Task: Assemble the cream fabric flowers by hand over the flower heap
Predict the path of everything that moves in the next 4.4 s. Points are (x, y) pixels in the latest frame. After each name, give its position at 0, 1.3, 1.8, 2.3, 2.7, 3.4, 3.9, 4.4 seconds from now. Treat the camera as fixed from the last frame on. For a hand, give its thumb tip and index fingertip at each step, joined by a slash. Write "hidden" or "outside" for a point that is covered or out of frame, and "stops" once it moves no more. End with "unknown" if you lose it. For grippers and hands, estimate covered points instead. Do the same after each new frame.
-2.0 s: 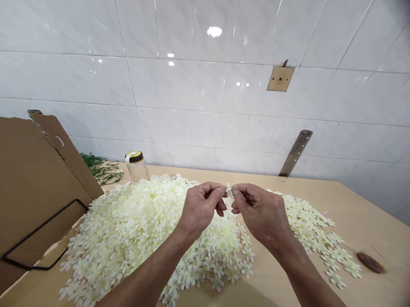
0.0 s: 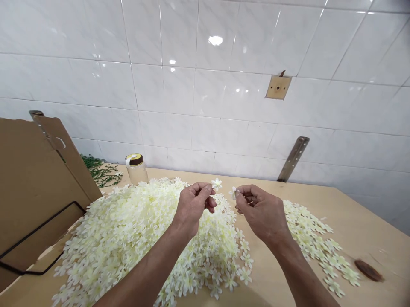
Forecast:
cream fabric flower: (217, 184) (221, 190) (222, 198) (223, 198) (227, 196) (223, 201) (226, 200) (232, 197)
left hand: (214, 186)/(214, 193) (218, 191)/(218, 198) (219, 195)/(218, 201) (219, 191)/(217, 197) (225, 191)/(225, 199) (221, 201)/(223, 207) (218, 192)/(219, 197) (218, 190)/(218, 197)
right hand: (238, 194)/(236, 197) (231, 190)/(225, 194) (226, 197)/(228, 206) (230, 195)/(233, 210) (229, 194)/(231, 204) (223, 204)/(225, 212) (230, 199)/(233, 207) (236, 189)/(240, 208)

